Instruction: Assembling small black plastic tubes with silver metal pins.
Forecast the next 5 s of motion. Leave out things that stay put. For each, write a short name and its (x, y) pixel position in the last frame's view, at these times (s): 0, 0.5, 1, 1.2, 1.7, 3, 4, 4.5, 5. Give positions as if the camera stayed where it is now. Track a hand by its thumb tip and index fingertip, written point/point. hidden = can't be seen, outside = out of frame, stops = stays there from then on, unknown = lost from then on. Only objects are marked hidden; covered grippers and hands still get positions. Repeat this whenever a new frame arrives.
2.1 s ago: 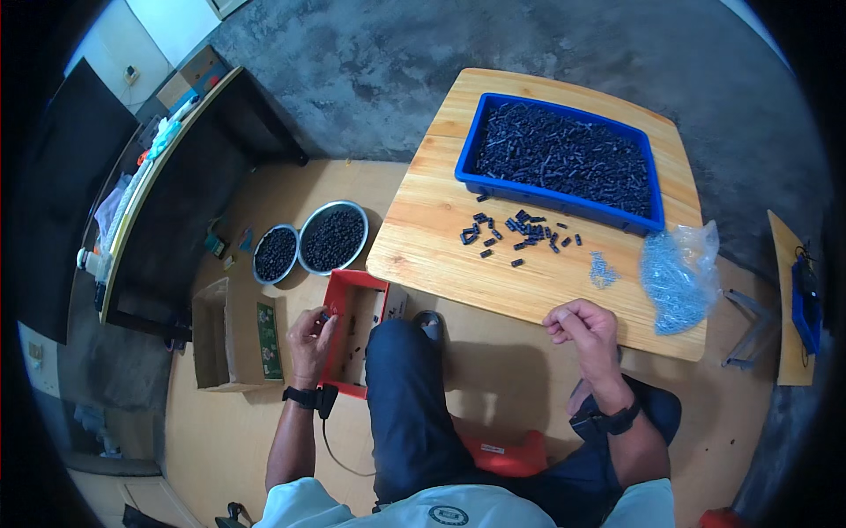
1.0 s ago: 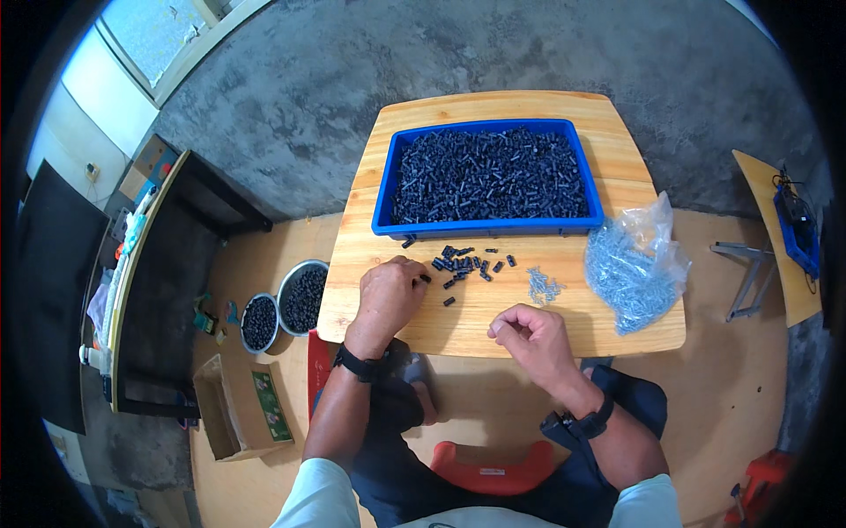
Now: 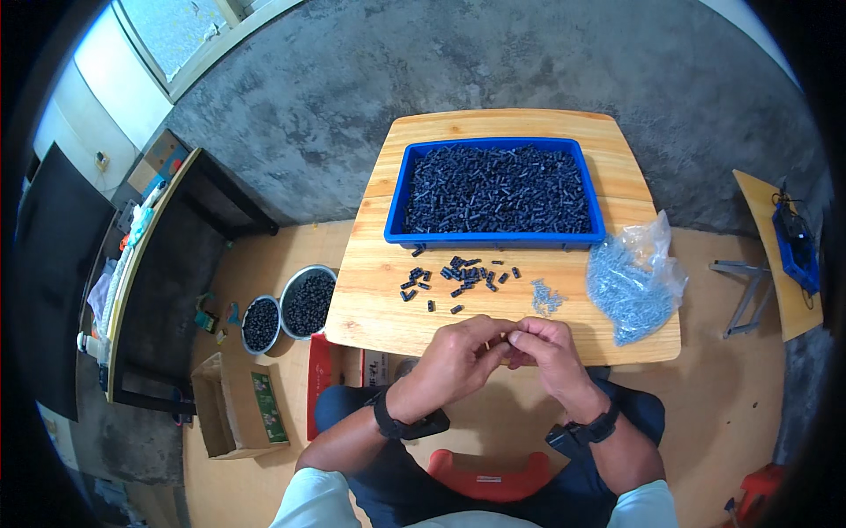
left hand: (508, 347)/(514, 329) (455, 304)/(452, 292) (398, 290)/(398, 279) (406, 293)/(404, 283) (398, 282)/(393, 270) (382, 288)/(380, 283) (392, 278)/(390, 272) (439, 298)/(442, 282) (444, 282)/(444, 265)
right hand: (511, 333)/(503, 339) (536, 325)/(531, 336) (525, 331)/(523, 339) (525, 332)/(523, 339) (522, 334)/(522, 342) (522, 340)/(522, 344) stops

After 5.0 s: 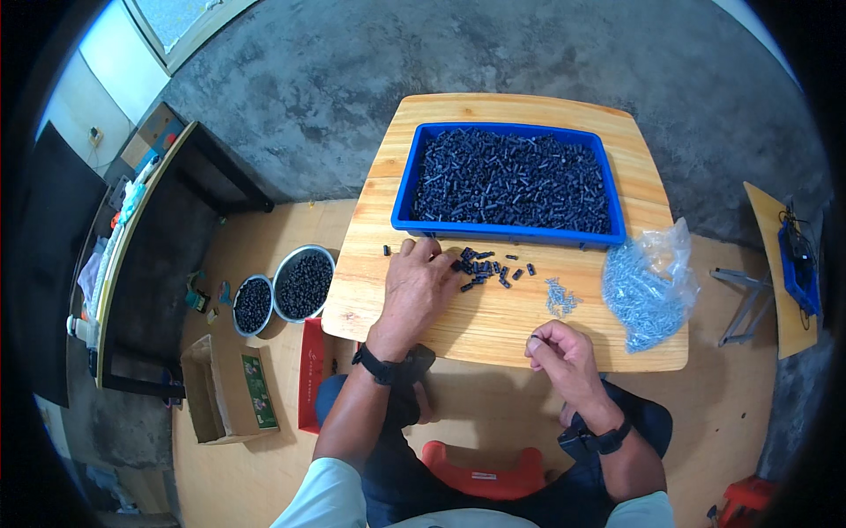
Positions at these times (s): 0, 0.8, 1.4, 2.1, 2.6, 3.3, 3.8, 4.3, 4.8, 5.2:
left hand: (453, 274)/(454, 255) (410, 261)/(392, 232) (439, 304)/(397, 268) (458, 299)/(447, 254) (488, 337)/(466, 289) (486, 341)/(477, 298) (501, 361)/(497, 309) (464, 302)/(455, 262) (479, 307)/(458, 262) (490, 335)/(472, 286)

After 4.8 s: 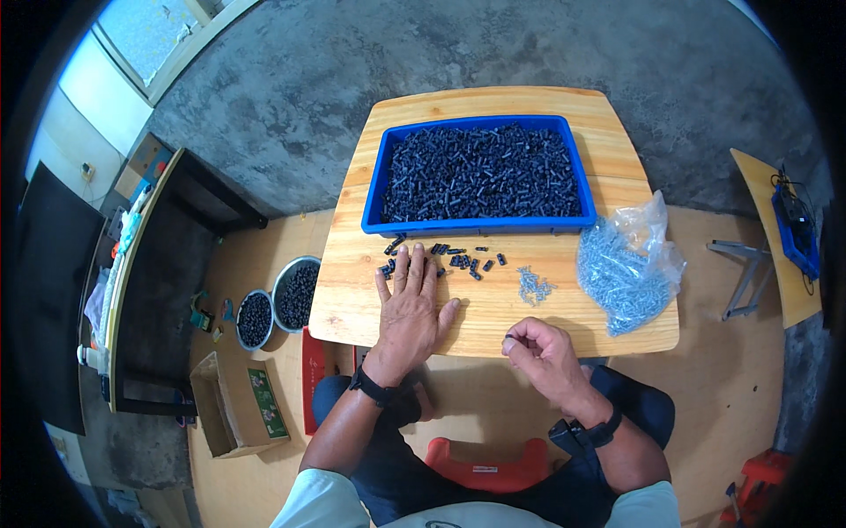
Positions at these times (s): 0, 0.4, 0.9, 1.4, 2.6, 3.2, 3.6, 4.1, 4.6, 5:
small black plastic tube: (510, 337) (510, 337) (509, 337) (509, 336) (510, 336) (501, 337) (511, 333) (549, 317) (545, 325) (541, 332)
left hand: (455, 302)/(431, 260) (469, 328)/(448, 282) (466, 304)/(448, 262) (447, 323)/(448, 293) (458, 359)/(466, 350) (480, 319)/(491, 322) (497, 327)/(499, 324) (514, 329)/(516, 308) (531, 361)/(533, 344) (526, 371)/(542, 361)
right hand: (505, 345)/(508, 347) (505, 345)/(508, 347) (505, 345)/(506, 347) (504, 344)/(506, 346) (506, 344)/(509, 346) (501, 346)/(502, 338) (512, 342)/(510, 333) (555, 321)/(542, 313) (541, 351)/(529, 347) (536, 369)/(529, 373)

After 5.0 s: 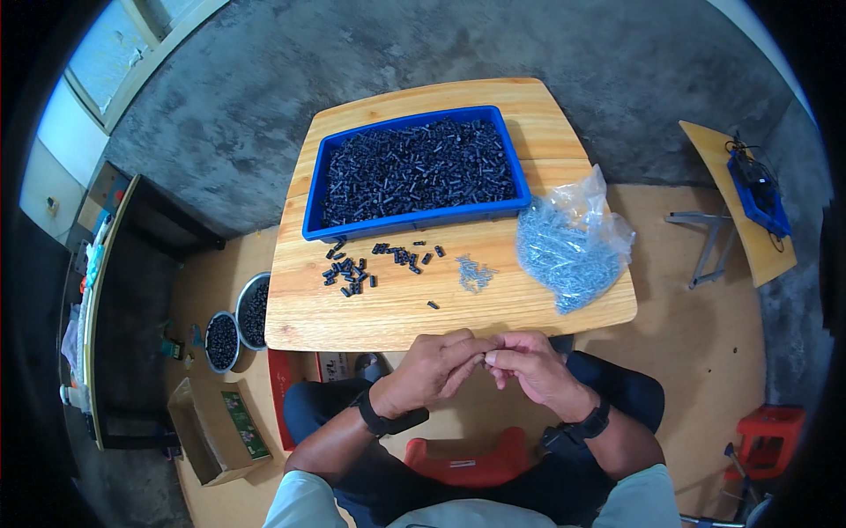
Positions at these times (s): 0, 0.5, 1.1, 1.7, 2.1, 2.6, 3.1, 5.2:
small black plastic tube: (488, 318) (485, 326) (488, 326) (488, 327) (487, 326) (487, 325) (485, 326) (468, 343)
silver metal pin: hidden hidden hidden hidden (458, 288) hidden hidden (465, 340)
left hand: (477, 358)/(492, 346) (463, 297)/(465, 290) (461, 307)/(461, 299) (470, 302)/(471, 295) (452, 292)/(455, 285) (460, 297)/(457, 292) (455, 290)/(455, 285) (462, 345)/(464, 333)
right hand: (488, 355)/(482, 360) (491, 331)/(480, 332) (495, 331)/(483, 337) (492, 330)/(488, 340) (492, 330)/(486, 338) (491, 331)/(484, 337) (491, 331)/(483, 337) (470, 351)/(466, 345)

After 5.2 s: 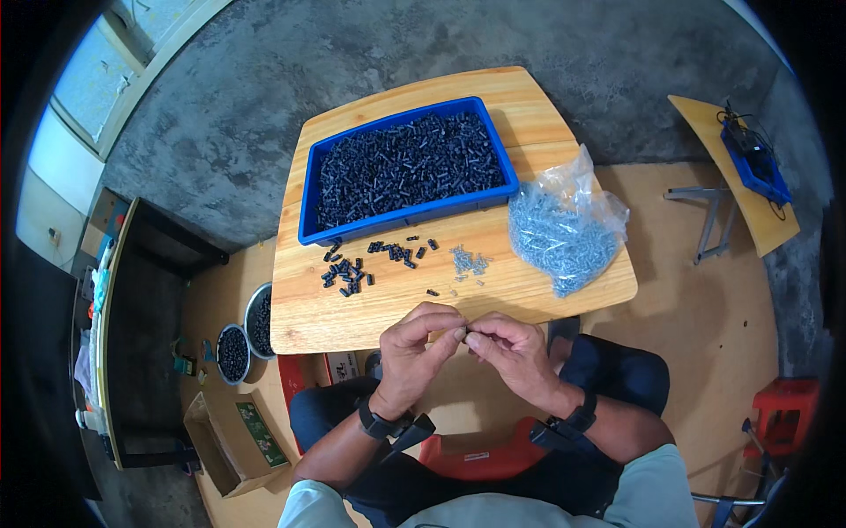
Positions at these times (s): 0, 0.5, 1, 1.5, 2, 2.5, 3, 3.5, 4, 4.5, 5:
small black plastic tube: (467, 333) (463, 336) (464, 335) (466, 334) (468, 336) (470, 325) (472, 326) (477, 314) (478, 316) (472, 322) (461, 342)
small black plastic tube: (432, 293) (432, 293) (432, 293) (432, 293) (432, 293) (432, 293) (436, 307) (440, 321) (444, 335) (449, 342) (454, 347)
left hand: (461, 336)/(461, 323) (459, 338)/(460, 330) (459, 339)/(460, 332) (462, 341)/(466, 328) (466, 344)/(467, 328) (419, 298)/(422, 280) (433, 307)/(436, 301) (438, 316)/(436, 312) (439, 340)/(440, 332) (442, 347)/(444, 337) (450, 351)/(453, 338)
right hand: (469, 340)/(465, 335) (467, 344)/(463, 338) (469, 342)/(467, 336) (469, 341)/(470, 334) (472, 340)/(463, 340) (473, 331)/(464, 328) (475, 334)/(467, 326) (481, 321)/(472, 317) (482, 323)/(473, 319) (477, 327)/(468, 321) (466, 348)/(460, 338)

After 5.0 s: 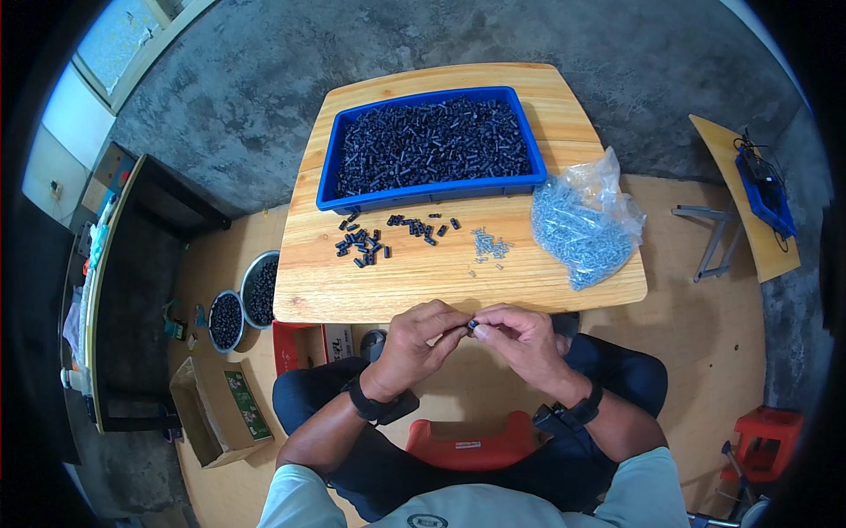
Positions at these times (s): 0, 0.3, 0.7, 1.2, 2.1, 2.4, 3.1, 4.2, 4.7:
left hand: (462, 333)/(467, 320) (461, 338)/(469, 323) (463, 331)/(472, 315) (463, 329)/(470, 316) (463, 333)/(469, 321) (467, 333)/(472, 321) (466, 330)/(474, 315) (468, 344)/(475, 316) (479, 346)/(479, 320)

